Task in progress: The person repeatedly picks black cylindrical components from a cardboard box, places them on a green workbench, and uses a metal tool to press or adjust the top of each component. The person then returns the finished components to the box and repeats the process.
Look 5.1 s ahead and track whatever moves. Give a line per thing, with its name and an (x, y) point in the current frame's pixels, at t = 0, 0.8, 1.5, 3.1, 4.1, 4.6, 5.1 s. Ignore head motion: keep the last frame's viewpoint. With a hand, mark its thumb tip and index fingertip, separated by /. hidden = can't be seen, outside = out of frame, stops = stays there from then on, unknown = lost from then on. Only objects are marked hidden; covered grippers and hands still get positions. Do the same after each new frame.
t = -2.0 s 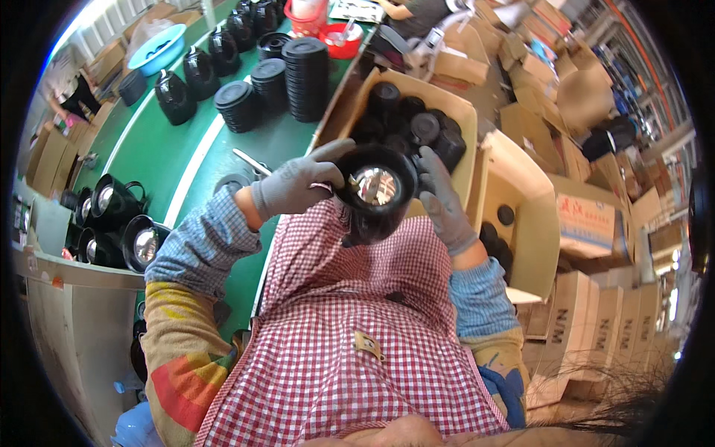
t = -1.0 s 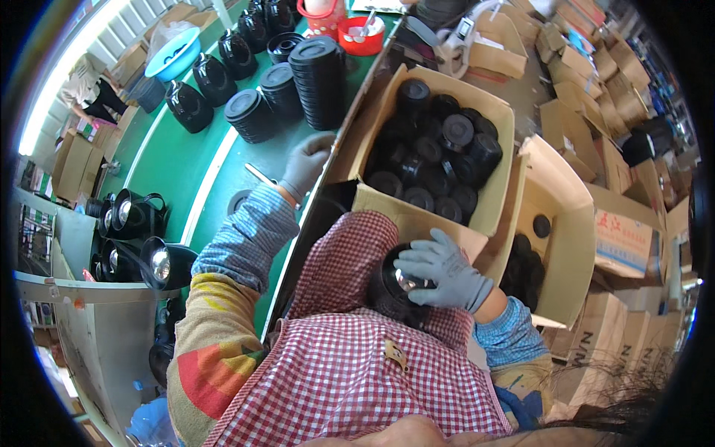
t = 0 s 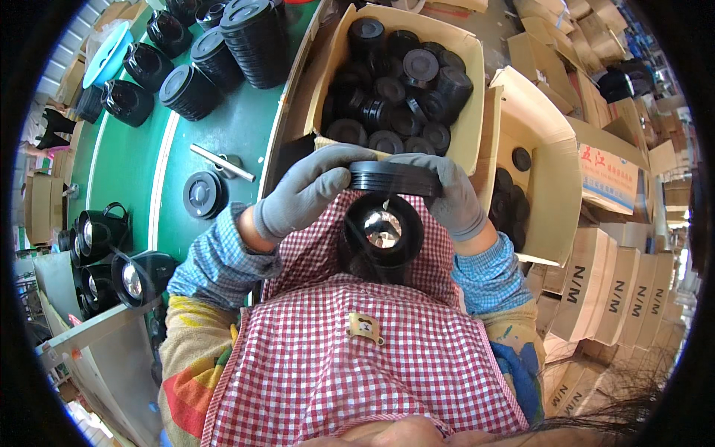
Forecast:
black thermos jug body: (381, 237) (400, 265) (383, 272) (390, 256) (392, 268) (392, 253) (383, 249)
round black plastic base cap: (393, 179) (411, 219) (392, 241) (395, 225) (396, 245) (398, 226) (390, 227)
left hand: (347, 179)/(375, 155) (386, 285)/(392, 254) (375, 204)/(396, 214) (379, 241)/(391, 223) (382, 248)/(396, 231) (371, 230)/(383, 209) (400, 199)/(413, 190)
right hand: (447, 162)/(398, 164) (451, 219)/(429, 209) (413, 235)/(413, 238) (398, 216)/(397, 182) (381, 207)/(388, 146) (401, 172)/(400, 125) (401, 257)/(377, 210)

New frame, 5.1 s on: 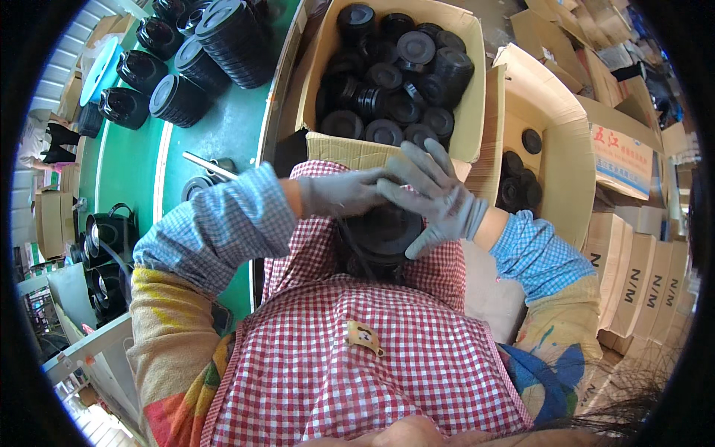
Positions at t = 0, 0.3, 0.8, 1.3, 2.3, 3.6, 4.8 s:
black thermos jug body: (374, 248) (354, 259) (371, 249) (363, 257) (378, 250) (378, 239) (376, 247)
round black plastic base cap: (382, 223) (380, 225) (375, 229) (379, 226) (386, 221) (386, 209) (382, 215)
left hand: (394, 192)/(409, 182) (417, 197)/(419, 189) (401, 197)/(407, 188) (388, 215)/(406, 207) (337, 148)/(352, 145) (321, 154)/(350, 148) (322, 150)/(339, 147)
right hand: (396, 255)/(366, 207) (353, 276)/(322, 237) (388, 255)/(356, 221) (375, 264)/(339, 237) (427, 239)/(428, 183) (465, 180)/(434, 161) (447, 207)/(430, 187)

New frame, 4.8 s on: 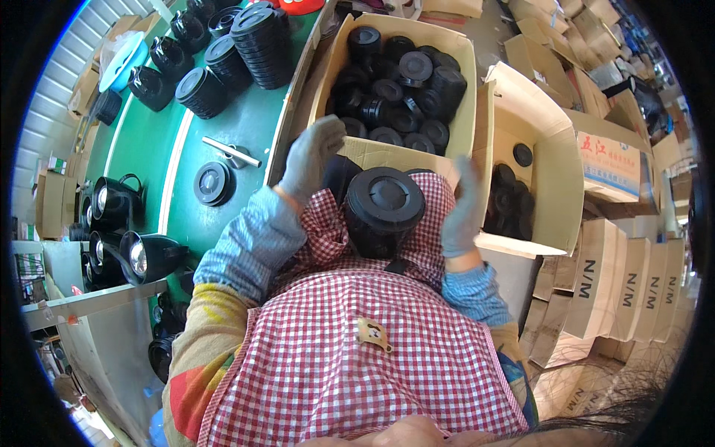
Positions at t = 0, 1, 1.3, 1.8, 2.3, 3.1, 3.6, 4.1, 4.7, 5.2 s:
black thermos jug body: (380, 227) (378, 228) (375, 235) hidden hidden (368, 234) (376, 209) (400, 162) (135, 117) (140, 110)
round black plastic base cap: (385, 197) (382, 203) (377, 214) hidden hidden hidden (381, 193) (448, 136) hidden hidden
left hand: (336, 135)/(350, 137) (368, 180)/(384, 169) (390, 174)/(396, 172) (404, 182)/(406, 179) (416, 192)/(408, 186) (393, 195)/(405, 183) (355, 132)/(356, 128) (321, 208)/(322, 156) (133, 126)/(134, 127) (135, 119)/(129, 124)
right hand: (444, 188)/(429, 173) (420, 181)/(395, 162) (381, 234)/(369, 172) (360, 244)/(335, 203) (348, 246)/(324, 207) (385, 232)/(356, 206) (394, 236)/(390, 170) (460, 158)/(443, 136) (375, 146)/(368, 146) (423, 172)/(420, 167)

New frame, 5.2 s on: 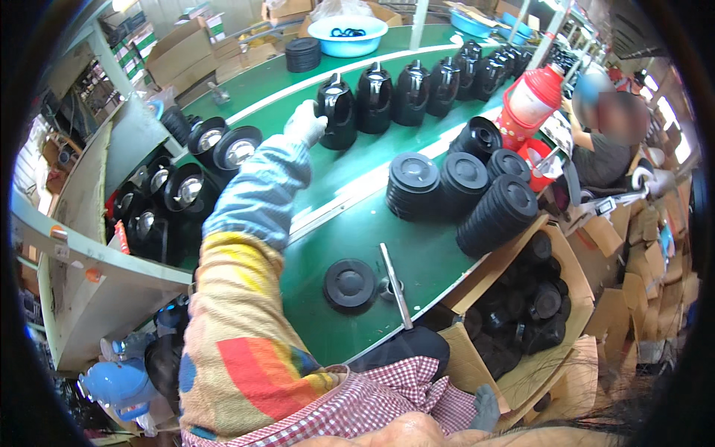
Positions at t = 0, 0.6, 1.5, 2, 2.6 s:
black thermos jug body: (239, 152) (273, 163) (446, 435) (455, 428) (467, 435)
round black plastic base cap: (516, 197) (516, 197) (516, 197) (522, 196) (524, 389)
left hand: (324, 118)/(313, 111) (264, 189)/(276, 166) (430, 398)/(444, 409) (502, 222)/(507, 191) (496, 373)/(517, 355)
right hand: (486, 396)/(486, 387) (493, 399)/(495, 387) (468, 431)/(482, 416) (443, 433)/(458, 411) (537, 421)/(537, 395)

